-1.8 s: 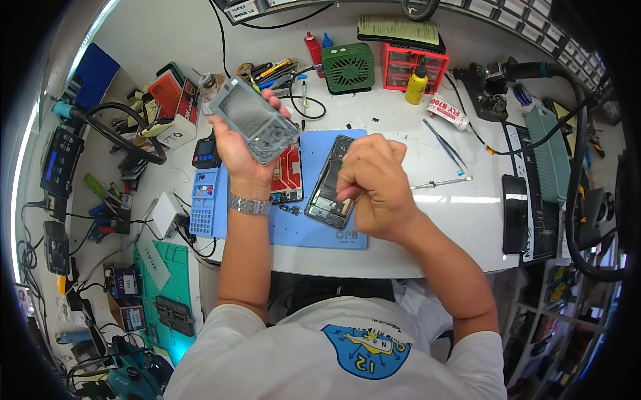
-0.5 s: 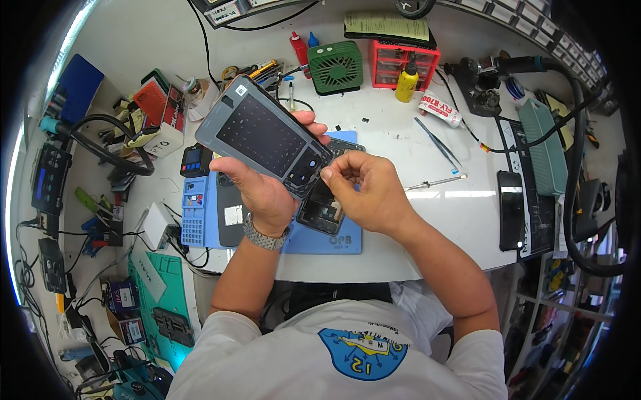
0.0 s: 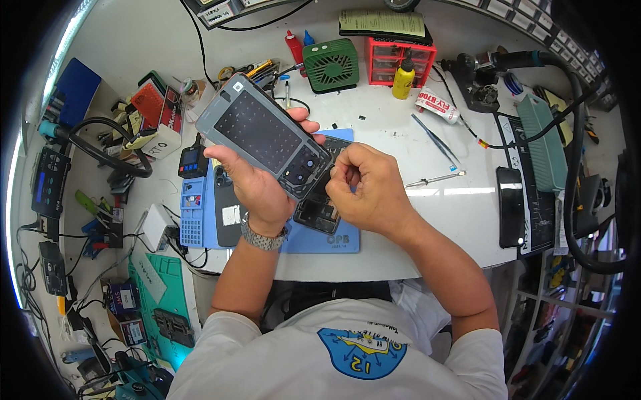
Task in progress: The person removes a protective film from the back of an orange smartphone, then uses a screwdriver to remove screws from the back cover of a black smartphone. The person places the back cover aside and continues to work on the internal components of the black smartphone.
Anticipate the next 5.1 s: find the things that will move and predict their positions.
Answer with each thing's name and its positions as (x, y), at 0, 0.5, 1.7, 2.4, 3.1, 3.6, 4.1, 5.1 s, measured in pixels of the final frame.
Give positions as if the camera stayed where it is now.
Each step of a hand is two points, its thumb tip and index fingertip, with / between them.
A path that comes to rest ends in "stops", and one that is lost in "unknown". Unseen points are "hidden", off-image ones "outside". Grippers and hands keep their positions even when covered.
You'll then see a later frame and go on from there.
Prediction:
orange smartphone with gray patterned back cover: (264, 136) (265, 137) (301, 145) (348, 176) (220, 168) (220, 182) stops
opened black smartphone with copper strip: (322, 196) (322, 196) (322, 196) (322, 196) (322, 196) (322, 196) (321, 184) (301, 165)
small black scrap of film: hidden hidden hidden (373, 133) hidden hidden hidden (448, 130)
left hand: (198, 155)/(271, 102) (201, 150)/(264, 100) (283, 114)/(316, 113) (358, 176)/(369, 166) (222, 145)/(211, 130) (214, 162)/(198, 149) (355, 198)/(314, 163) (322, 153)/(313, 145)
right hand: (333, 180)/(345, 181) (334, 181)/(343, 180) (379, 127)/(395, 137) (376, 146)/(379, 145) (427, 121)/(433, 123) (441, 122)/(441, 114) (423, 122)/(432, 120) (267, 93)/(264, 89)

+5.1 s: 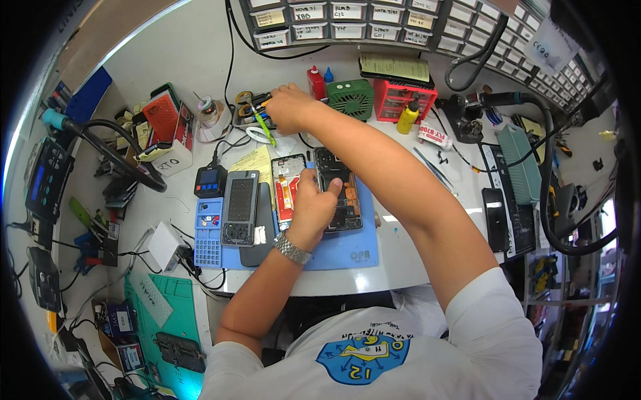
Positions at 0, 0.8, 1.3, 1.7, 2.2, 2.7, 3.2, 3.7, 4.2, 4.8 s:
opened black smartphone with copper strip: (339, 188) (311, 181) (307, 179) (306, 179) (326, 179) (332, 171) (335, 168) (335, 167) (338, 169) (332, 187)
gray precision screwdriver: hidden (370, 154) (361, 176) (361, 177) (357, 181) (366, 172) (368, 168) (369, 167) (369, 170) (351, 167)
left hand: (338, 180)/(327, 173) (316, 180)/(303, 160) (313, 177)/(297, 157) (314, 177)/(298, 158) (323, 173)/(312, 161) (50, 98)/(108, 50) (54, 80)/(91, 29) (56, 85)/(95, 34) (68, 100)/(116, 60) unknown
right hand: (283, 122)/(279, 117) (358, 161)/(376, 125) (349, 185)/(361, 150) (349, 185)/(358, 154) (341, 185)/(338, 181) (346, 175)/(344, 174) (349, 174)/(348, 174) (350, 173)/(349, 172) (351, 175)/(352, 172) (343, 179)/(342, 181)

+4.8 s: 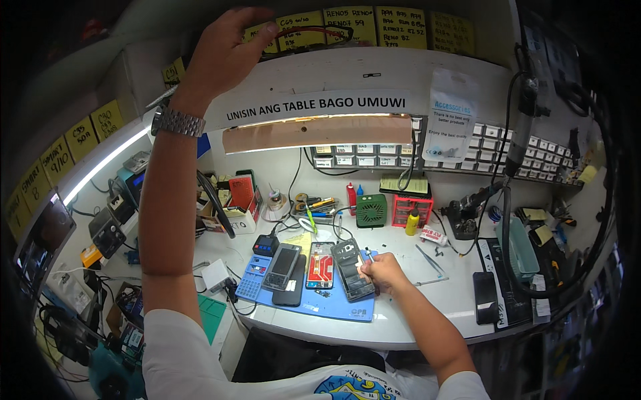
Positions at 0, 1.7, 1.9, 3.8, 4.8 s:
gray precision screwdriver: (369, 256) (516, 375) (521, 381) (426, 348) (363, 305)
red and black eyeglasses: (306, 36) (515, 369) (518, 379) (381, 364) (307, 323)
left hand: (268, 30)/(269, 18) (495, 350)/(488, 364) (494, 376)/(485, 378) (404, 347)/(410, 346) (288, 329)/(296, 321)
right hand: (361, 264)/(361, 266) (510, 373)/(517, 370) (515, 384)/(523, 379) (412, 342)/(406, 334) (336, 302)/(340, 297)

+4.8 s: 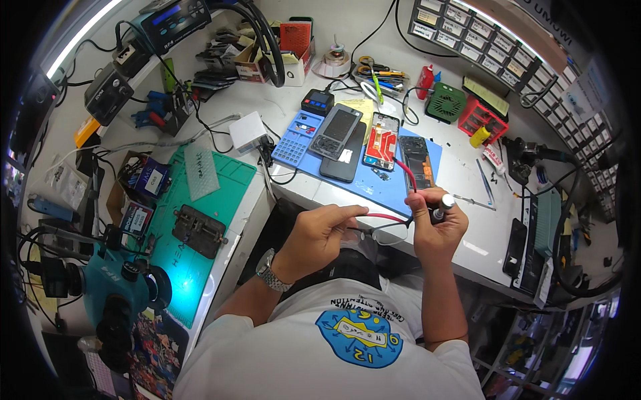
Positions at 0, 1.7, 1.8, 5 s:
gray precision screwdriver: (442, 209) (481, 205) (478, 204) (453, 172)
red and black eyeglasses: (391, 218) (235, 127) stops
left hand: (344, 215)/(355, 206) (460, 262)/(475, 225) (464, 254)/(476, 220) unknown
right hand: (413, 194)/(417, 189) (470, 195)/(467, 200) (464, 189)/(463, 196) (434, 168)/(449, 175)

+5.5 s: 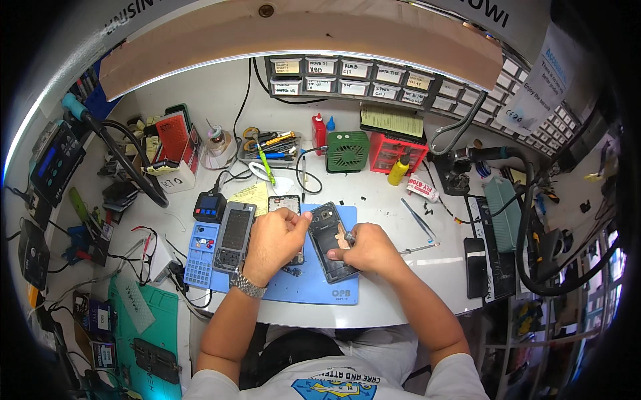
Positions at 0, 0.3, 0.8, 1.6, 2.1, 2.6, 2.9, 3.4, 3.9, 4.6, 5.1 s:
opened black smartphone with copper strip: (332, 242) (325, 231) (307, 228) (299, 225) (294, 225) (293, 224) (294, 224) (293, 223) (296, 220) (287, 220) (283, 219)
gray precision screwdriver: (350, 239) (358, 232) (368, 212) (350, 225) (336, 227) (336, 231) (338, 232) (339, 227) (342, 227) (352, 215) (347, 213)
left hand: (308, 216)/(294, 224) (319, 224)/(311, 217) (316, 228)/(304, 211) (305, 221)/(294, 209) (298, 222)/(288, 205) (298, 221)/(287, 205) (299, 222)/(287, 205) (300, 221)/(286, 204) (304, 218)/(291, 206) (296, 216)/(278, 203) (284, 214)/(274, 202)
right hand: (331, 253)/(353, 247) (332, 234)/(336, 243) (362, 209)/(364, 197) (335, 235)/(352, 202) (325, 241)/(337, 211) (328, 242)/(336, 210) (329, 242)/(338, 211) (329, 240)/(342, 205) (329, 237)/(347, 203) (338, 229)/(361, 189) (331, 230)/(337, 204)

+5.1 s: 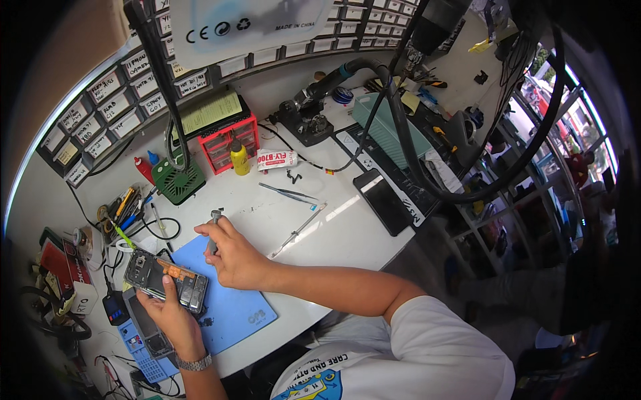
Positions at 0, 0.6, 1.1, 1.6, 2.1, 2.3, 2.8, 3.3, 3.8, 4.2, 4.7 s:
opened black smartphone with copper strip: (167, 280) (163, 276) (160, 275) (161, 277) (163, 279) (161, 276) (160, 278) (158, 279) (152, 280) (151, 283) (158, 280)
gray precision screwdriver: (213, 235) (199, 253) (221, 227) (265, 231) hidden hidden hidden hidden hidden hidden (328, 229)
small round metal dish: hidden hidden hidden hidden hidden hidden hidden hidden (366, 160) (268, 233) (267, 236)
left hand: (163, 276)/(151, 269) (165, 278)/(140, 273) (166, 273)/(143, 269) (166, 275)/(144, 271) (162, 278)/(145, 274) (162, 276)/(143, 271) (160, 279)/(139, 274) (158, 277)/(138, 272) (149, 277)/(137, 272) (152, 278)/(137, 271) (157, 277)/(142, 271)
right hand: (211, 261)/(198, 234) (205, 276)/(208, 273) (215, 236)/(206, 213) (265, 234)/(262, 230) (386, 117)/(390, 109) (358, 93)/(361, 87) (332, 92)/(336, 87) (343, 88)/(347, 83) (373, 165)/(377, 164) (289, 233)/(292, 226) (324, 233)/(322, 218)

